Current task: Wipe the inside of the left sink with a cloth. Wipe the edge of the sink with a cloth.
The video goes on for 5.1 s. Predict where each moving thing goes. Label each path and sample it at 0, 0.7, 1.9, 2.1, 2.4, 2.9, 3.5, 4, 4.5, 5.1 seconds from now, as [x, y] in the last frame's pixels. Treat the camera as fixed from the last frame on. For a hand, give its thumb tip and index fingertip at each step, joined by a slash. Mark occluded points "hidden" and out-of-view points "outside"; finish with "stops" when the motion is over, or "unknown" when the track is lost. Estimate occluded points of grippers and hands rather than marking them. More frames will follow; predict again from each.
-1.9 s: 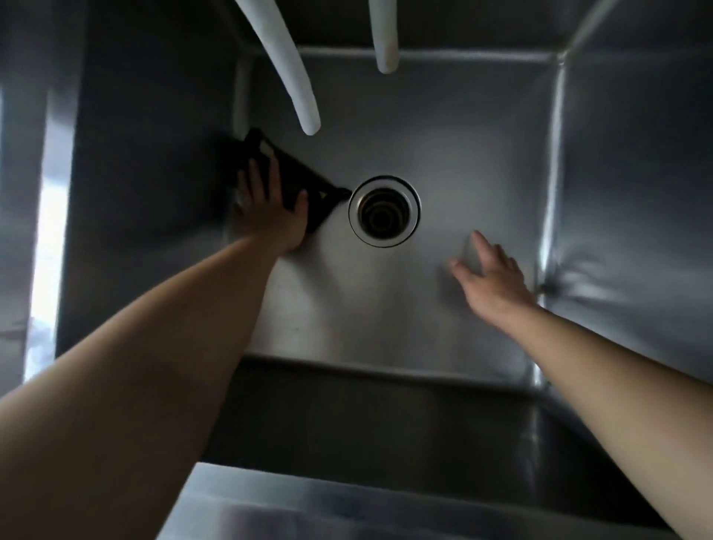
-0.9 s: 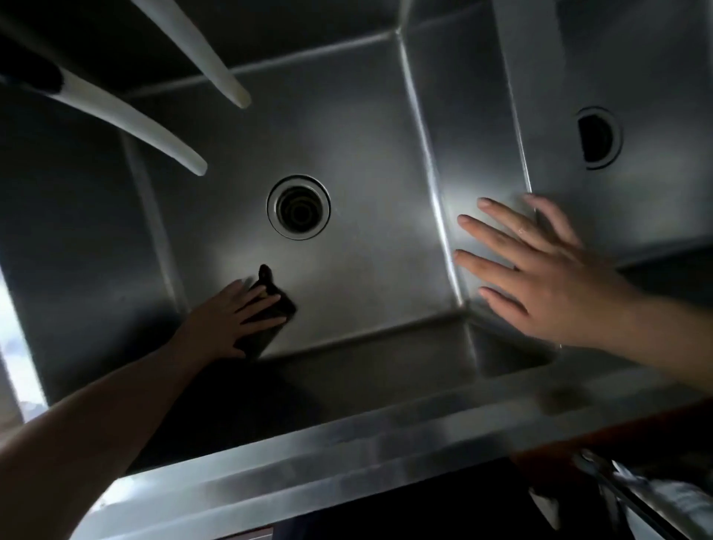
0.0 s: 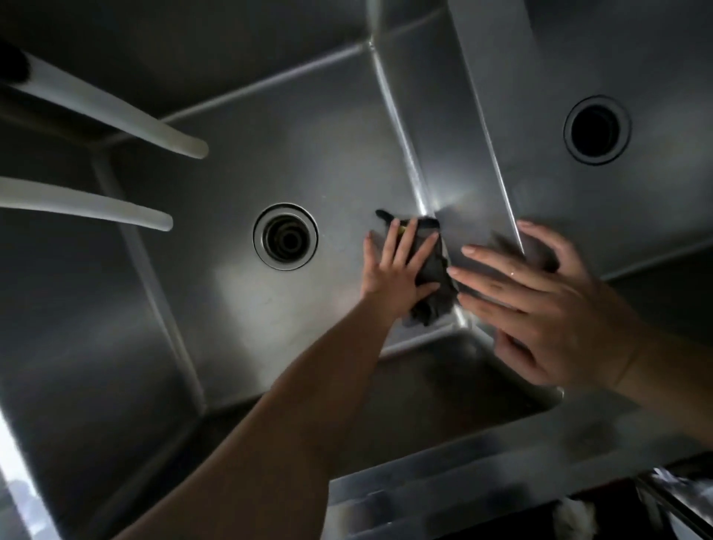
dark grey cloth: [423, 271] [340, 263] [339, 342] outside outside outside outside outside [435, 517] outside
left hand: [436, 284]/[427, 233] [357, 267]/[323, 224] [339, 372]/[318, 329] outside outside outside outside outside outside/[257, 535] outside/[343, 502]
right hand: [495, 321]/[468, 290] [492, 317]/[475, 291] [476, 331]/[446, 260] [469, 523]/[493, 408] outside outside outside outside outside/[384, 495] outside/[692, 393]

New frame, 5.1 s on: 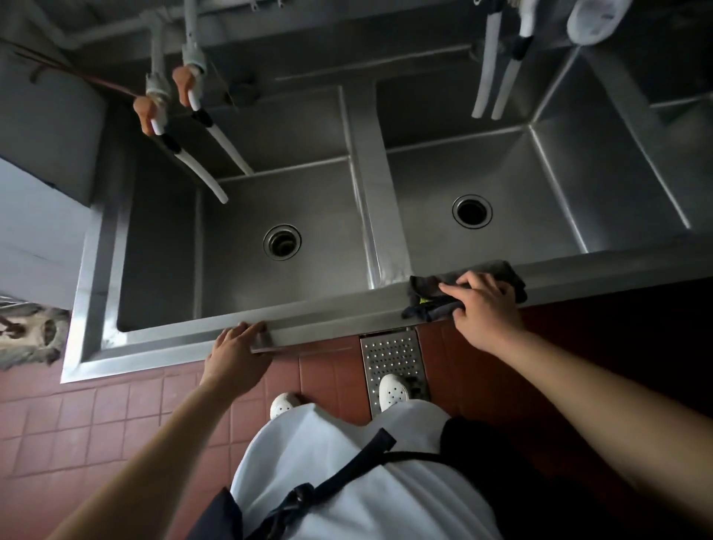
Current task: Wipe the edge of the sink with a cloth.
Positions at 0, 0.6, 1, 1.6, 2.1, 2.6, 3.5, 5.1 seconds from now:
dark grey cloth: [462, 289] [440, 290] [405, 267] [380, 241] [353, 123] [375, 221] outside [630, 104]
left hand: [271, 354]/[261, 323] [352, 317]/[363, 288] [375, 304]/[379, 264] [296, 292]/[291, 272] [268, 307]/[265, 301] [278, 301]/[281, 312] [476, 282]/[458, 241] [544, 257]/[528, 251]
right hand: [458, 311]/[441, 287] [444, 285]/[444, 272] [406, 267]/[406, 244] [369, 262]/[365, 228] [345, 137]/[343, 121] [366, 243]/[358, 224] outside [620, 117]/[606, 99]

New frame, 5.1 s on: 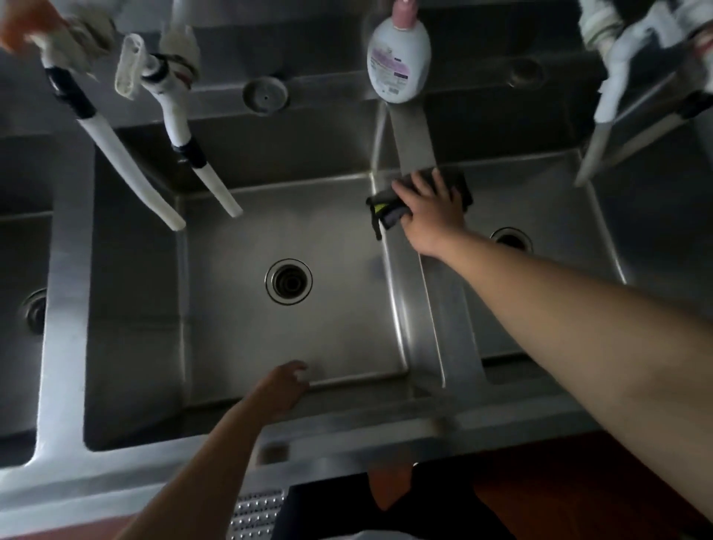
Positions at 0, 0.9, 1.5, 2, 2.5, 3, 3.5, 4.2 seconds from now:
dark grey cloth: [419, 198] outside hidden outside outside hidden outside hidden
left hand: [306, 384]/[304, 364] [554, 510]/[560, 479] outside [590, 468]/[601, 416] [548, 419]/[578, 365] [695, 486]/outside outside/[429, 512] outside
right hand: [405, 215]/[396, 186] [643, 430]/[636, 432] outside outside [660, 441]/[666, 388] outside [576, 487]/[580, 473] outside

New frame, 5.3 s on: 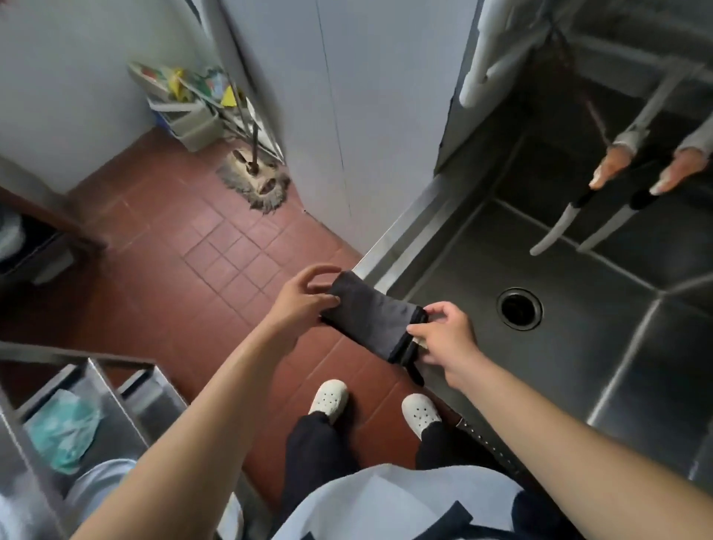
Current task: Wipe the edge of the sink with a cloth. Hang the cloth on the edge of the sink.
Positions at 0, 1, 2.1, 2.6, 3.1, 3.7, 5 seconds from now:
left hand: [335, 306]/[343, 275] [644, 539]/[697, 468] unknown
right hand: [410, 330]/[421, 315] outside unknown

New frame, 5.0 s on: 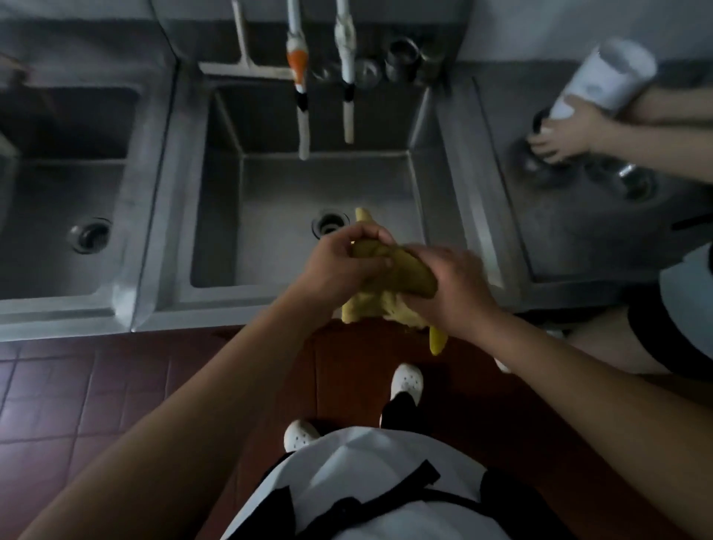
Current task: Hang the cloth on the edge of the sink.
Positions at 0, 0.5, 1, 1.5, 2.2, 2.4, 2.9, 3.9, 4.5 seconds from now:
yellow cloth bundled with yellow rubber gloves: [390, 284] [129, 314] outside outside outside outside outside outside outside
left hand: [391, 268]/[394, 249] [3, 363]/[5, 297] outside outside outside outside outside outside outside
right hand: [398, 296]/[402, 255] [88, 305]/[69, 315] outside outside outside outside outside outside outside

